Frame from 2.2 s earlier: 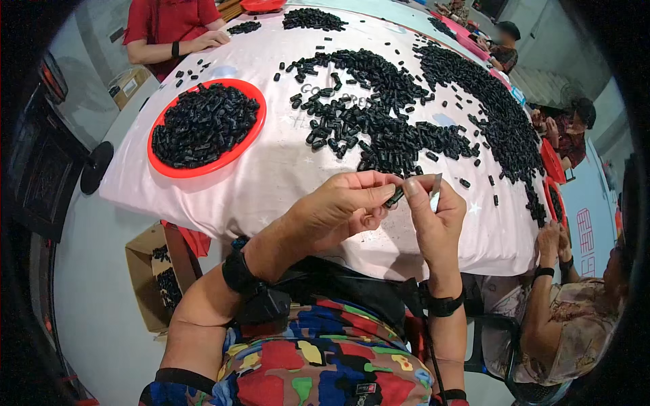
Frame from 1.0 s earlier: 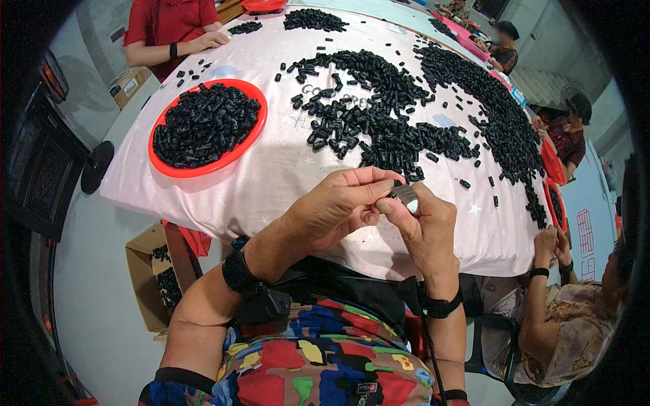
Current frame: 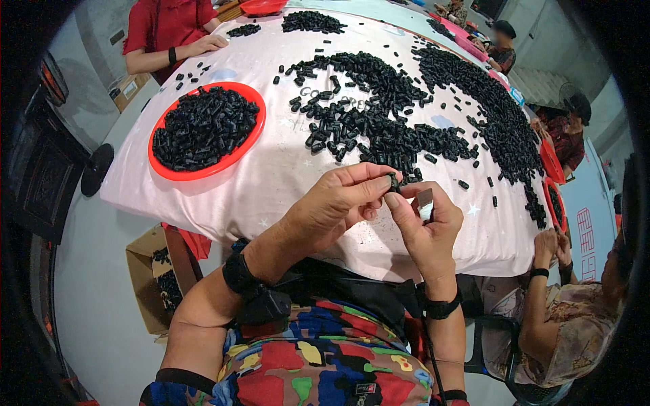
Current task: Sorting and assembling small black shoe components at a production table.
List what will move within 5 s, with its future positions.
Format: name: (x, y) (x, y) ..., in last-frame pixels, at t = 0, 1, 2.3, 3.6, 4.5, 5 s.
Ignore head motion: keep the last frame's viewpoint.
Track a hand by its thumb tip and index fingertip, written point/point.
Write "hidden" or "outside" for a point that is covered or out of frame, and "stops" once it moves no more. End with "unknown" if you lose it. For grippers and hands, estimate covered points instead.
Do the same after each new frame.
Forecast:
flat metal blade: (426, 204) (410, 198) (422, 200) (436, 192) (430, 193) (418, 193)
small black plastic piece: (393, 185) (391, 190) (391, 191) (373, 173) hidden hidden
left hand: (382, 180)/(396, 178) (387, 182)/(402, 187) (385, 184)/(400, 184) (368, 163)/(380, 160) (313, 116)/(319, 117) (317, 147)/(317, 139)
right hand: (391, 199)/(400, 192) (382, 206)/(397, 203) (391, 198)/(401, 191) (410, 184)/(403, 185) (407, 184)/(402, 187) (395, 188)/(395, 194)

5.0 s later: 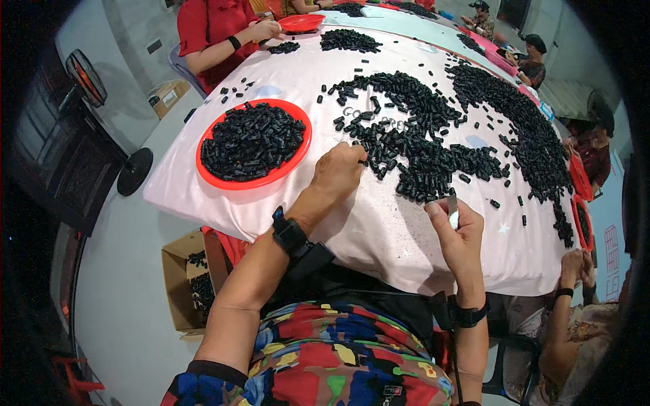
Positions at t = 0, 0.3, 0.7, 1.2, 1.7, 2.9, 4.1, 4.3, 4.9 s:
flat metal blade: (453, 211) (456, 212) (460, 222) (466, 220) (444, 217) (454, 222) (442, 217) stops
small black plastic piece: (364, 161) (397, 174) (432, 210) stops
left hand: (360, 165)/(360, 158) (392, 174)/(398, 170) (426, 207)/(431, 212) (425, 205)/(430, 214) (423, 206)/(434, 213) (421, 204)/(430, 211) (425, 205)/(438, 205) (424, 206)/(437, 206) unknown
right hand: (432, 206)/(431, 212) (435, 205)/(434, 207) (426, 222)/(433, 200) (439, 211)/(440, 204) (418, 228)/(431, 224) (422, 222)/(433, 218) (418, 224)/(432, 222) stops

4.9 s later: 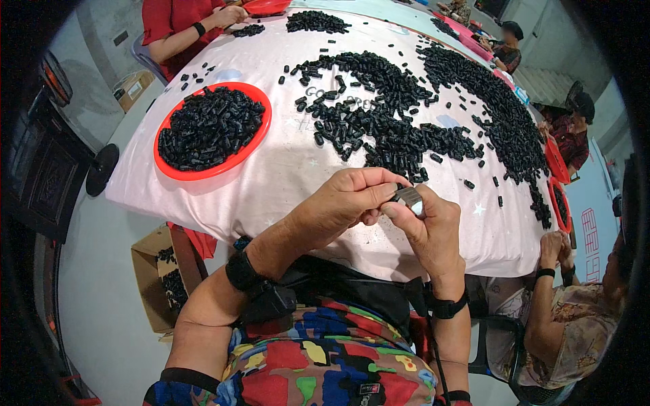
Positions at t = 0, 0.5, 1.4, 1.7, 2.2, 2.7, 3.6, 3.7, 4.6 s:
flat metal blade: (411, 200) (412, 200) (407, 200) (408, 200) (425, 200) (441, 190) (415, 198) stops
right hand: (384, 208)/(407, 207) (383, 208)/(404, 208) (381, 209)/(404, 208) (382, 208)/(403, 208) (399, 198)/(402, 186) (414, 184)/(412, 184) (387, 205)/(403, 202) stops

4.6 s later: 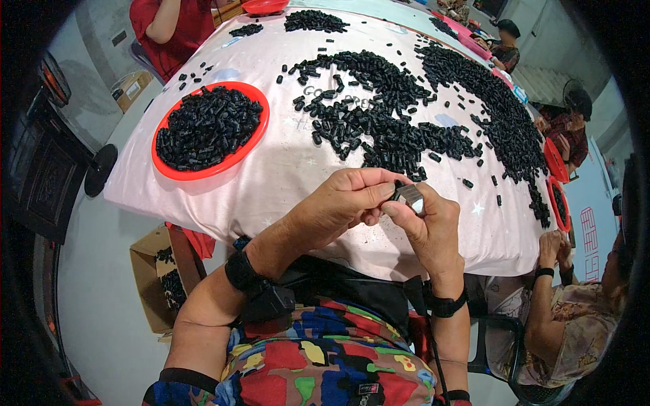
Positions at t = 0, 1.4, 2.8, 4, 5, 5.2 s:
flat metal blade: (412, 198) (434, 196) (432, 199) (440, 201) (412, 197) (410, 198)
left hand: (393, 185)/(408, 187) (391, 186)/(404, 182) (387, 183)/(396, 194) (391, 185)/(403, 188) (390, 183)/(406, 182) (389, 182)/(406, 181)
right hand: (384, 205)/(403, 204) (402, 192)/(401, 182) (405, 193)/(402, 181) (412, 190)/(405, 180) (385, 204)/(399, 200) (383, 204)/(399, 204)

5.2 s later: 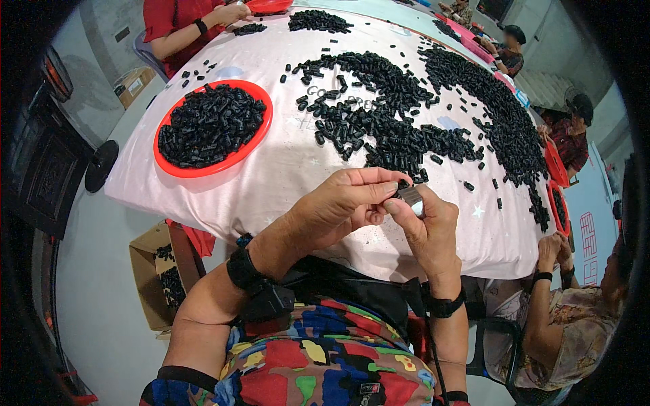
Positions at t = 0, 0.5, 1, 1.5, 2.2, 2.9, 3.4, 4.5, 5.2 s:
flat metal blade: (412, 199) (411, 199) (409, 198) (438, 198) (441, 187) (434, 190) (425, 191) (439, 201) (437, 200)
small black plastic piece: hidden hidden hidden hidden hidden (355, 147) (373, 153) (401, 189) (400, 191)
left hand: (392, 183)/(408, 183) (390, 184)/(406, 183) (391, 183)/(404, 182) (394, 186)/(403, 185) (210, 102)/(220, 97) (352, 154)/(350, 146) (365, 154)/(370, 153) (390, 177)/(399, 183) (392, 184)/(402, 185)
right hand: (386, 205)/(401, 205) (385, 205)/(403, 206) (385, 204)/(401, 204) (406, 191)/(407, 183) (419, 177)/(416, 180) (412, 181)/(412, 187) (401, 185)/(402, 191) (410, 190)/(407, 177) (405, 191)/(406, 176)

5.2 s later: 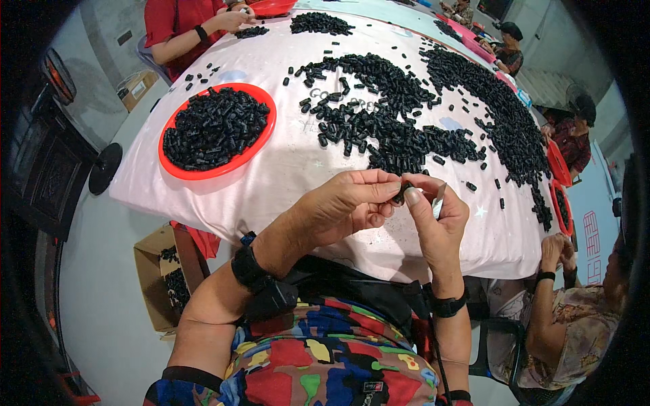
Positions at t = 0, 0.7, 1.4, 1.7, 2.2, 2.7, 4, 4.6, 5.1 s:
flat metal blade: (439, 201) (423, 201) (416, 200) (416, 200) (414, 201) (413, 200) (422, 198) (415, 198) (414, 199)
right hand: (407, 192)/(408, 178) (397, 204)/(405, 202) (388, 207)/(407, 206) (387, 209)/(406, 207) (386, 206)/(404, 206) (386, 206)/(404, 207) (394, 199)/(403, 197) (389, 205)/(403, 205) (388, 205)/(405, 208)

